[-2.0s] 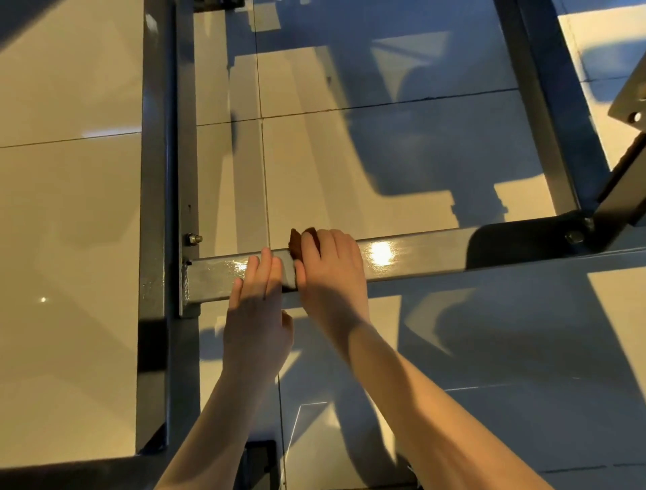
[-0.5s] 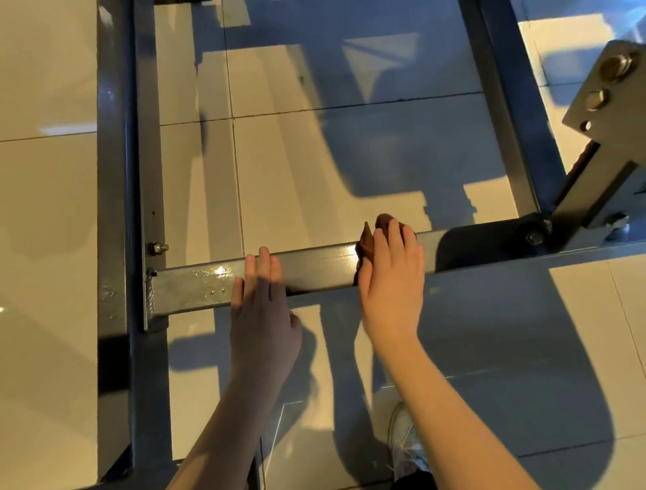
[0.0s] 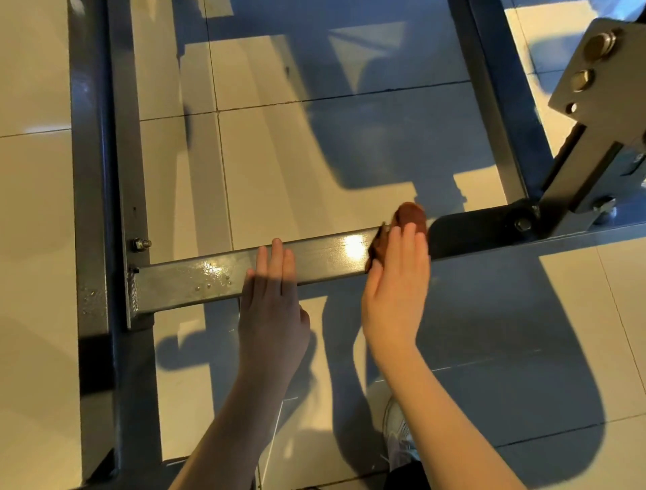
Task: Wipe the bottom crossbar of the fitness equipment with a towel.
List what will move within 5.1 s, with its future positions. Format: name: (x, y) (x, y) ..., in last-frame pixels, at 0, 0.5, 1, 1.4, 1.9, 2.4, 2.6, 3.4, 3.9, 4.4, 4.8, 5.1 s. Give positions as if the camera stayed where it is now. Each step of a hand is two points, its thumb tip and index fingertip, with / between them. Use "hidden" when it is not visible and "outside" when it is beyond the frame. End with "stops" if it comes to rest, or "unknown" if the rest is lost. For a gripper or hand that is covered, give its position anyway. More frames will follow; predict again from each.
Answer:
brown towel: (398, 230) (312, 247) (260, 253) (282, 266) (219, 272) (176, 270) (217, 269) (191, 270) (232, 322) hidden hidden hidden
left hand: (293, 315)/(284, 253) (282, 315)/(278, 259) (242, 307)/(234, 273) (304, 280)/(278, 244) (230, 286)/(205, 259) (202, 283)/(161, 260) (243, 292)/(214, 254) (220, 310)/(206, 285) (211, 310)/(220, 284) unknown
right hand: (378, 258)/(395, 228) (310, 279)/(313, 244) (252, 270)/(249, 232) (315, 239)/(307, 214) (314, 249)/(306, 222) (302, 248)/(293, 213) (302, 249)/(292, 214) (296, 261)/(291, 226) (284, 248)/(273, 222) unknown

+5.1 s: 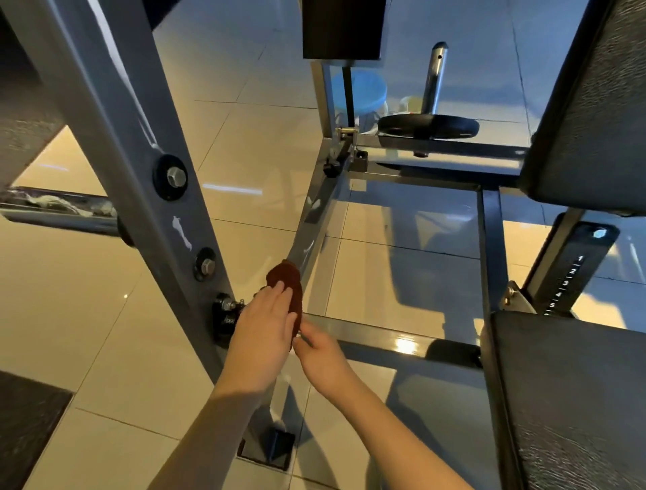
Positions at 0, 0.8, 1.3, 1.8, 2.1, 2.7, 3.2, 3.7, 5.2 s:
brown towel: (286, 289) (289, 279) (297, 265) (302, 252) (306, 243) (311, 238) (307, 246) (305, 249) (317, 215)
left hand: (294, 309)/(287, 292) (292, 287)/(288, 260) (298, 267)/(295, 245) (306, 253)/(301, 232) (308, 248)/(309, 229) (318, 249)/(317, 237) (312, 252)/(314, 234) (308, 255)/(310, 236) (323, 222)/(316, 211)
right hand: (297, 340)/(279, 316) (269, 346)/(286, 310) (264, 343)/(292, 299) (266, 345)/(291, 301) (272, 323)/(299, 288) (277, 317)/(302, 274) (279, 319)/(303, 280) (278, 323)/(313, 283) (284, 281)/(316, 248)

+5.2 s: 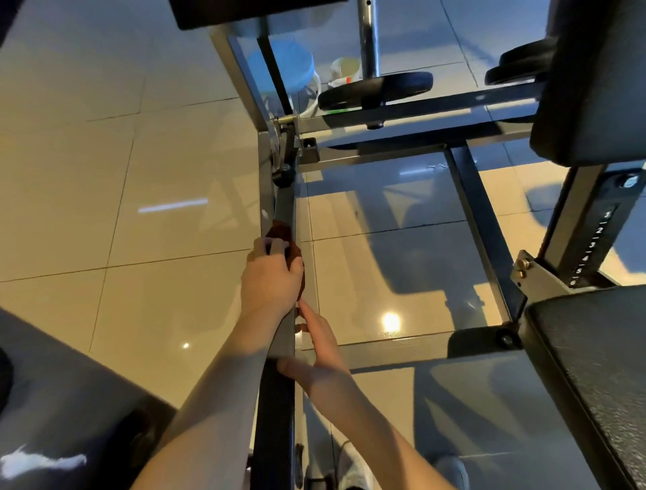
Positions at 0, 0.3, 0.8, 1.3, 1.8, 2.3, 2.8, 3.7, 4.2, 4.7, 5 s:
brown towel: (284, 248) (293, 258) (293, 240) (294, 234) (294, 243) (295, 225) (294, 212) (293, 243) (291, 267) (290, 279) (289, 311)
left hand: (294, 256)/(281, 242) (299, 255)/(281, 230) (299, 236)/(283, 211) (301, 234)/(287, 209) (300, 241)/(285, 216) (298, 221)/(286, 198) (299, 210)/(289, 191) (296, 242)/(285, 218) (295, 265)/(284, 237) (296, 279)/(284, 249) (295, 311)/(284, 276)
right hand: (271, 365)/(298, 299) (272, 364)/(300, 299) (274, 364)/(293, 306) (272, 365)/(293, 308) (277, 332)/(298, 294) (282, 328)/(295, 287) (278, 320)/(293, 289) (278, 319)/(297, 286) (281, 322)/(301, 291) (293, 351)/(299, 317) (312, 362)/(299, 343)

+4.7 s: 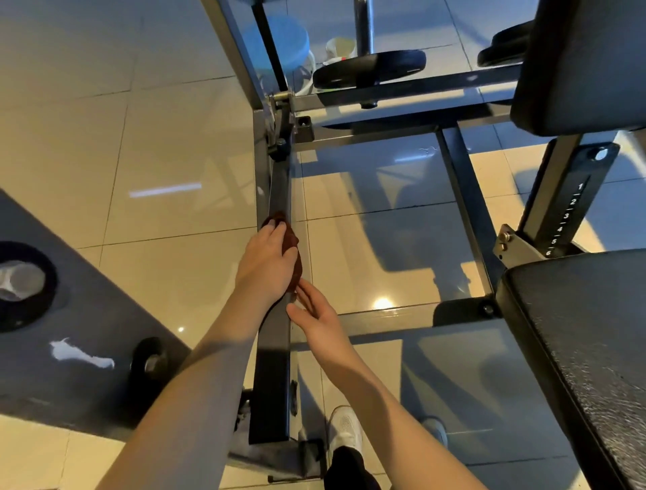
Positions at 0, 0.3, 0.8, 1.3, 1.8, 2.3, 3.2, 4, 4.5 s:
brown towel: (286, 243) (285, 271) (284, 318) (279, 378) (257, 445) (136, 431) (38, 416) (20, 422) (71, 357)
left hand: (291, 243)/(280, 216) (290, 270)/(280, 239) (293, 319)/(276, 279) (297, 386)/(278, 337) (274, 456)/(248, 426) (162, 403)/(46, 428) (87, 392)/outside outside/(16, 425) outside
right hand: (289, 306)/(294, 278) (305, 316)/(294, 301) (308, 314)/(286, 311) (293, 324)/(275, 317) (285, 357)/(275, 332) (219, 394)/(199, 350) (162, 373)/(136, 334) (68, 391)/(66, 366) (51, 352)/(81, 278)

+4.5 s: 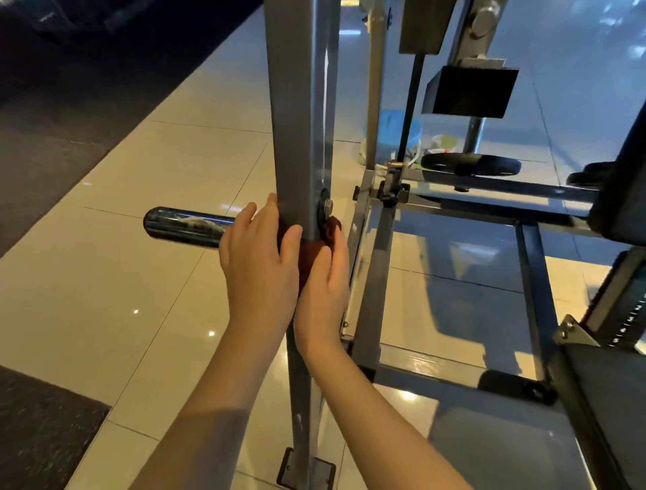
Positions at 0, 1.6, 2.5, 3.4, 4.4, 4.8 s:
brown towel: (316, 253) (336, 251) (330, 227) (333, 221) (332, 231) (354, 205)
left hand: (292, 220)/(285, 209) (281, 217)/(280, 227) (293, 218)/(287, 218) (297, 217)/(290, 218) (303, 211)/(300, 207) (304, 214)/(296, 201)
right hand: (320, 243)/(329, 220) (338, 227)/(342, 211) (323, 242)/(334, 208) (332, 225)/(339, 200) (331, 235)/(338, 211) (361, 185)/(370, 160)

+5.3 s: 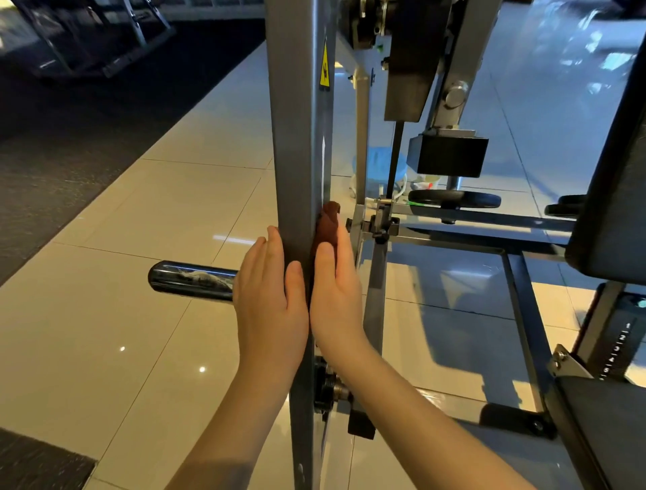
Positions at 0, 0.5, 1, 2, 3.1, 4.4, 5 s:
brown towel: (327, 232) (330, 211) (328, 221) (325, 197) (321, 202) (324, 173) (333, 112)
left hand: (295, 259)/(275, 223) (303, 258)/(277, 198) (306, 245)/(288, 193) (296, 205)/(280, 150) (292, 202)/(278, 148) (284, 123)/(271, 68) (286, 33)/outside
right hand: (320, 238)/(327, 207) (332, 192)/(338, 163) (322, 225)/(329, 182) (321, 191)/(331, 142) (335, 133)/(320, 134) (323, 128)/(346, 98) (341, 88)/(335, 57)

